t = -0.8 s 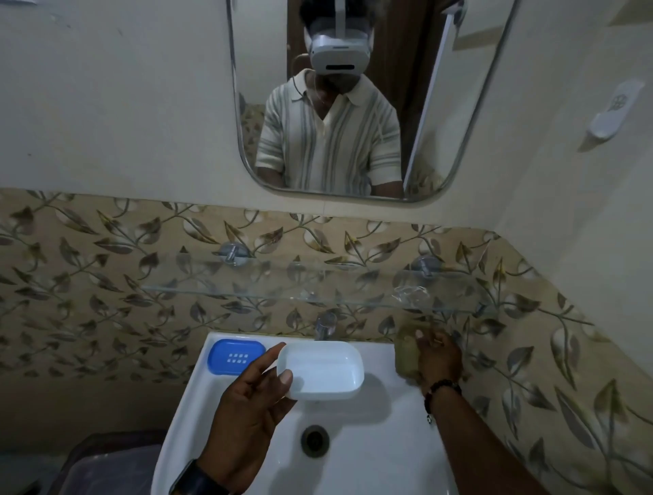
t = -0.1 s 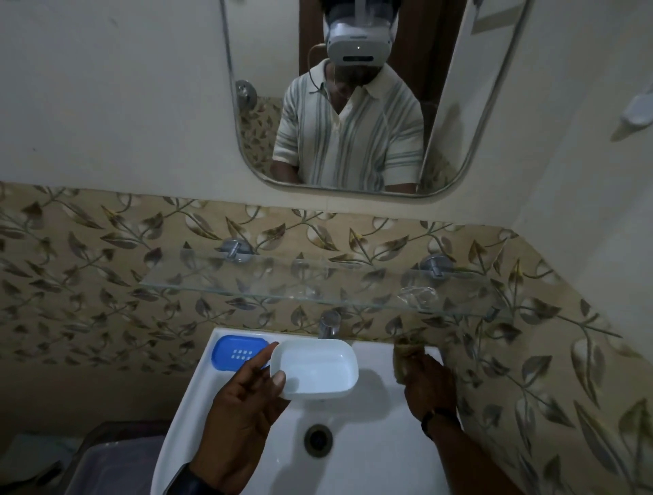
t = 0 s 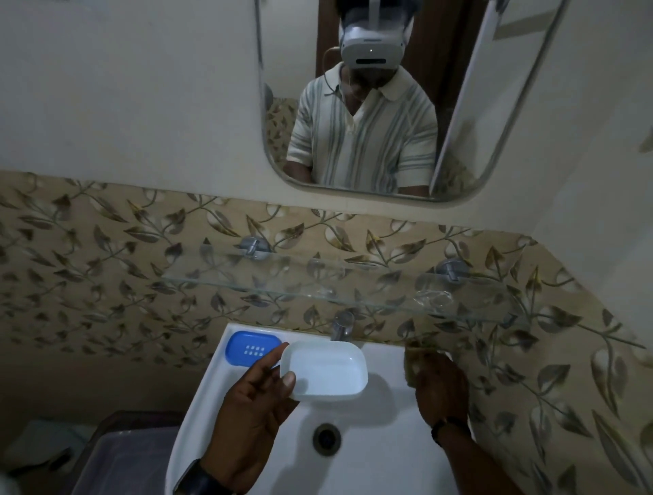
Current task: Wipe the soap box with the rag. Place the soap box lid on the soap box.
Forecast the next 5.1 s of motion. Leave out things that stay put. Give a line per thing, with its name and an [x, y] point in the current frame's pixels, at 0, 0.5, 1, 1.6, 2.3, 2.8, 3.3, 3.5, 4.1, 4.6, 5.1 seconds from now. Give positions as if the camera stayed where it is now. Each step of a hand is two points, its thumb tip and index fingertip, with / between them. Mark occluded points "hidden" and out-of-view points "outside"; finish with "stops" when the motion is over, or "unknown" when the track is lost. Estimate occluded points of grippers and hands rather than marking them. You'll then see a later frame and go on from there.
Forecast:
white soap box half: [324, 371] [279, 389] [204, 403] [154, 404] [181, 395] [172, 403] [223, 353] [239, 351] [297, 338] [333, 301] [347, 265]
blue slotted soap box half: [253, 349] [253, 349] [253, 349] [253, 354] [191, 353] [188, 403] [200, 397] [215, 387] [272, 377] [320, 332] [344, 285]
left hand: [294, 384]/[294, 350] [231, 407]/[235, 369] [145, 432]/[153, 394] [85, 440]/[98, 401] [111, 413]/[121, 387] [135, 407]/[159, 379] [150, 407]/[156, 344] [160, 400]/[165, 339] [199, 357]/[221, 314] [271, 314]/[289, 282] [313, 289]/[325, 254]
right hand: [421, 378]/[427, 371] [345, 323]/[362, 310] [251, 349]/[257, 307] [263, 369]/[253, 351] [214, 320]/[196, 320] [201, 367]/[191, 377] [185, 401]/[212, 333] [205, 403]/[222, 336] [285, 367]/[299, 326] [316, 341]/[341, 293] [351, 284]/[358, 259]

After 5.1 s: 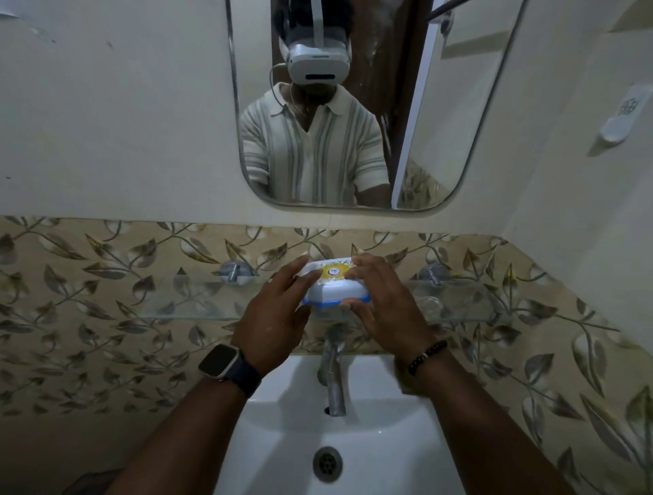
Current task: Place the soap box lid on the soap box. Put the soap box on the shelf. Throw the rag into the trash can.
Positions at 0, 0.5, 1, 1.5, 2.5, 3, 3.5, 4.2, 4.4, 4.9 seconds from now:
olive-brown rag: [406, 380] hidden hidden hidden [424, 369] [409, 360] [428, 375] [234, 359] [118, 400] outside
left hand: [306, 311]/[316, 273] [311, 311]/[318, 271] [341, 322]/[337, 280] [345, 351]/[331, 298] [416, 408]/[417, 358] [405, 414]/[421, 407] [409, 376]/[417, 375] [199, 384]/[204, 377] [61, 441]/[79, 439] outside
right hand: [344, 301]/[348, 275] [345, 306]/[354, 263] [355, 311]/[379, 263] [355, 341]/[392, 283] [418, 387]/[433, 346] [431, 415]/[419, 396] [442, 383]/[437, 368] [232, 368]/[242, 327] [111, 414]/[117, 370] outside

